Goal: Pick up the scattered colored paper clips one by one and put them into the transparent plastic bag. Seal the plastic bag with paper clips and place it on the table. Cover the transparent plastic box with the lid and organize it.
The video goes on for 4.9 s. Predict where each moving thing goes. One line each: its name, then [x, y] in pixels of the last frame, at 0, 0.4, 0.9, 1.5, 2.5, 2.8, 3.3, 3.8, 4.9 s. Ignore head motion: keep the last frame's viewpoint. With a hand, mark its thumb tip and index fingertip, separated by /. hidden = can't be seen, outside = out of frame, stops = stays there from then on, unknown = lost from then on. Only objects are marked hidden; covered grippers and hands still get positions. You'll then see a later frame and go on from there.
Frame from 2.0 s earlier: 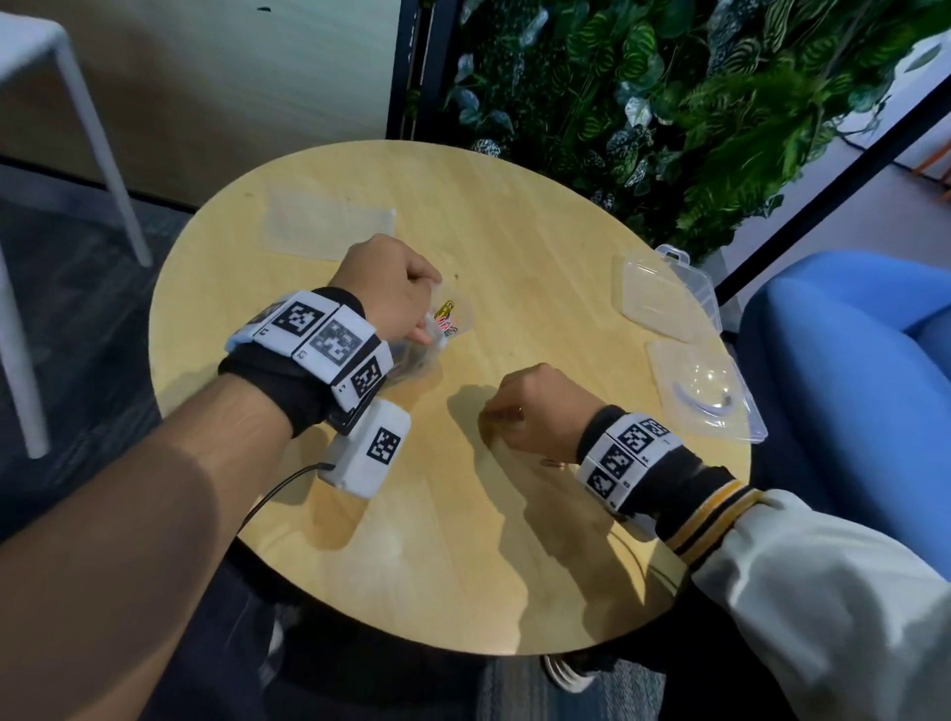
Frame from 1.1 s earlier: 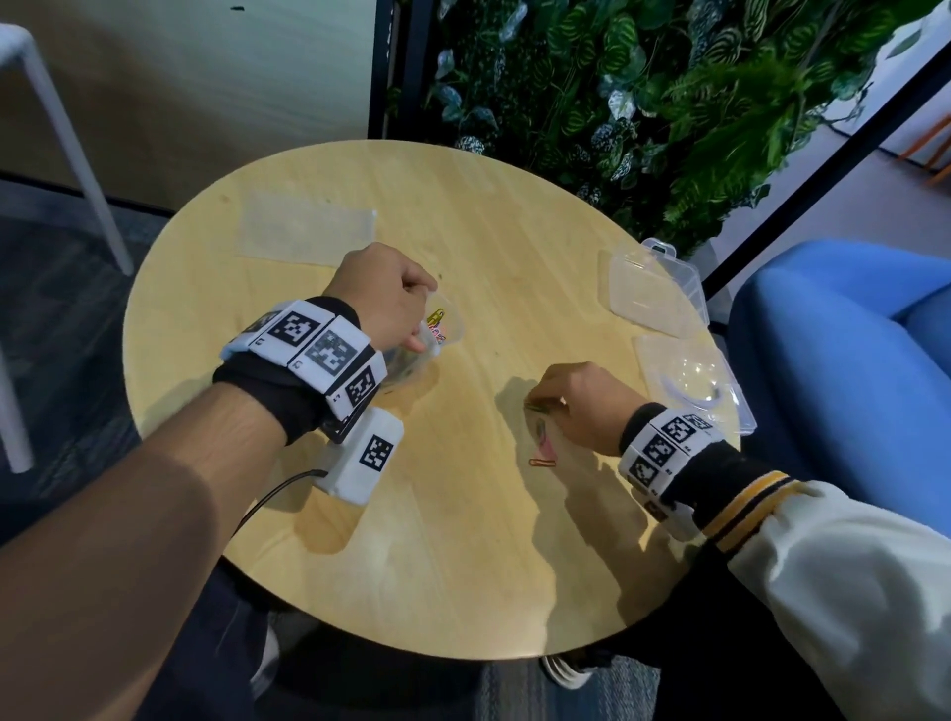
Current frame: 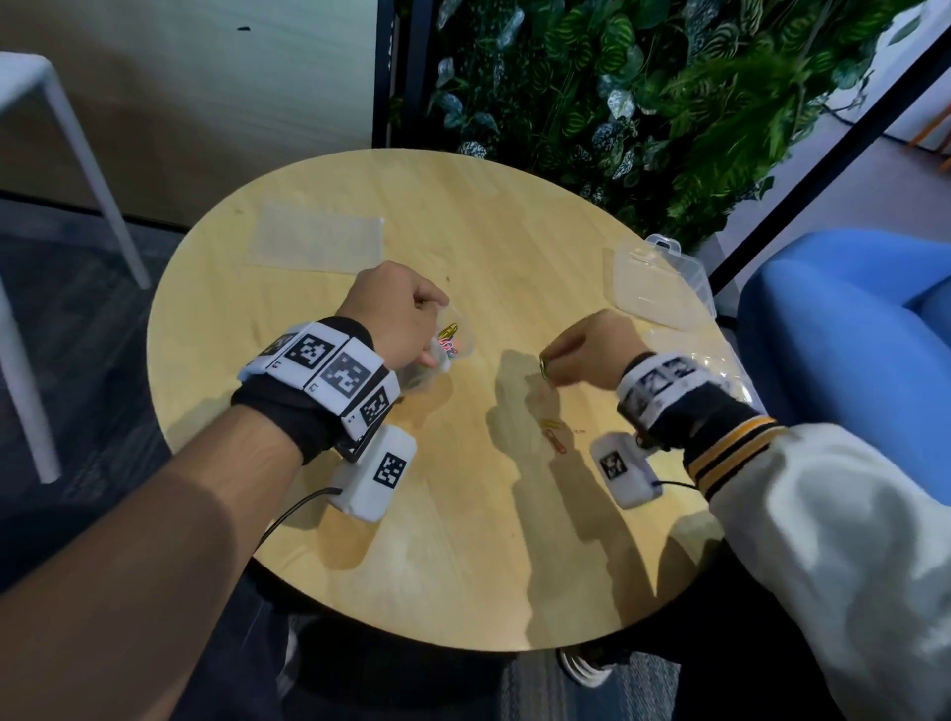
clear zip bag of colored paper clips: [438, 351] [428, 364] [437, 348] [433, 348] [444, 347] [477, 368] [512, 351] [492, 360] [415, 346]
left hand: [425, 298]/[447, 302] [431, 293]/[446, 297] [422, 294]/[444, 299] [417, 292]/[439, 296] [444, 278]/[442, 236] [514, 343]/[492, 279] [493, 318]/[487, 316] [476, 317]/[474, 317] [320, 263]/[305, 248]
right hand: [546, 368]/[550, 369] [448, 325]/[443, 317] [557, 447]/[563, 421] [541, 402]/[531, 397] [473, 303]/[472, 269] [521, 313]/[510, 295] [523, 306]/[519, 298] [501, 308]/[503, 313] [666, 319]/[669, 307]

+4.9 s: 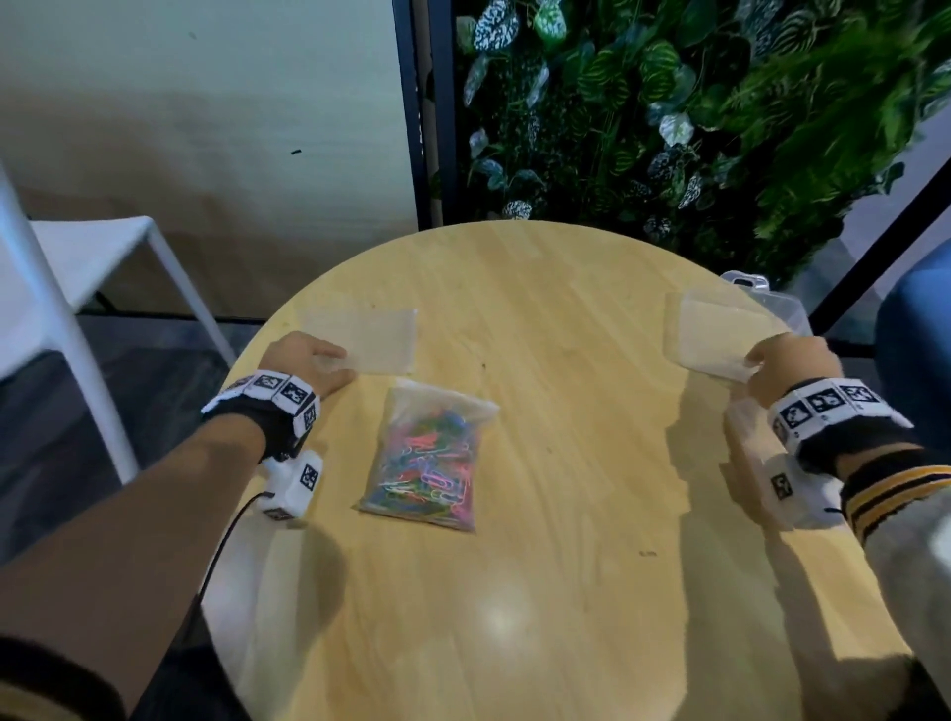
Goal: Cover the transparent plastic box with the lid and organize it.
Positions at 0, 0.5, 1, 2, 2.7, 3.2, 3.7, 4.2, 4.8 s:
empty clear plastic bag: [361, 339] [369, 290] [578, 430] [611, 524] [620, 532] hidden hidden hidden hidden
transparent plastic box: [736, 330] [597, 395] [584, 536] [612, 544] stops
transparent box lid with handle: [780, 468] [780, 468] [780, 468] [806, 472] [860, 399] [619, 481] [615, 507] stops
left hand: [351, 369]/[339, 354] [333, 307]/[327, 320] [508, 477]/[513, 438] [595, 517]/[593, 488] [590, 493]/[625, 489] [541, 479]/[536, 475] [555, 534]/[531, 495] [555, 523]/[540, 484] [554, 525]/[538, 483]
right hand: [758, 384]/[762, 366] [604, 435]/[598, 441] [615, 608]/[606, 561] [809, 441]/[800, 418] [936, 390]/[948, 387] [719, 468]/[699, 476] [714, 495]/[709, 491] [717, 546]/[692, 519] [716, 570]/[700, 513]

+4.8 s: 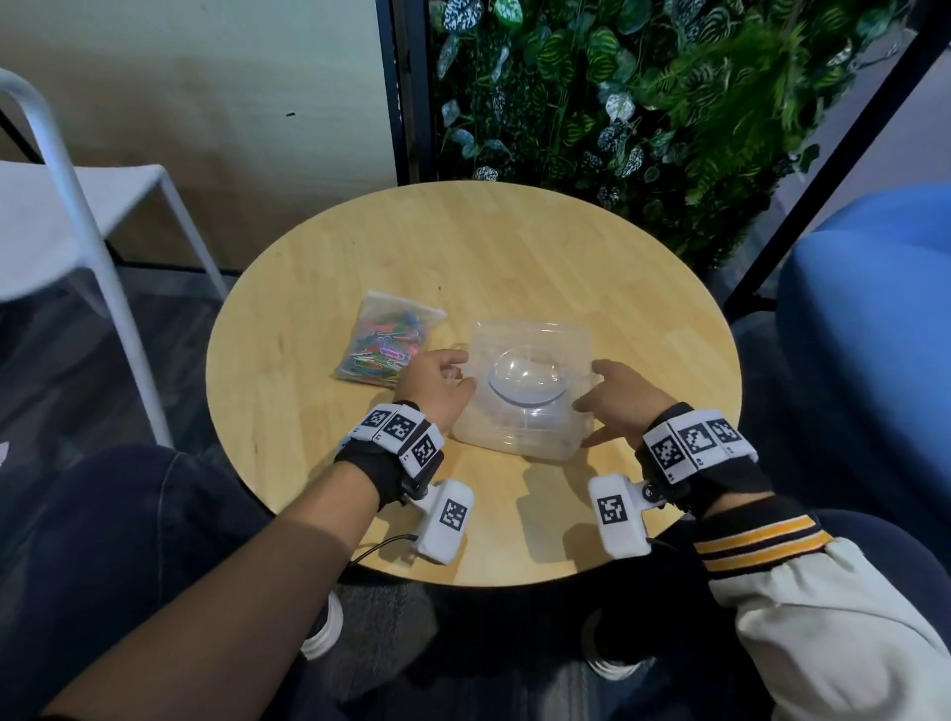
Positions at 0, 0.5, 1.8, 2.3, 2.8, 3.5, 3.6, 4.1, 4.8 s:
left hand: [471, 376]/[464, 352] [490, 385]/[474, 350] [495, 376]/[476, 346] [496, 384]/[478, 353] [488, 380]/[475, 346] [488, 388]/[473, 376] [486, 384]/[473, 373] [475, 368]/[461, 343] [475, 370]/[467, 384]
right hand: [581, 404]/[580, 377] [600, 365]/[593, 330] [597, 388]/[593, 365] [602, 391]/[600, 365] [599, 387]/[595, 350] [589, 391]/[601, 381] [587, 385]/[599, 385] [585, 384]/[588, 360] [580, 388]/[593, 389]

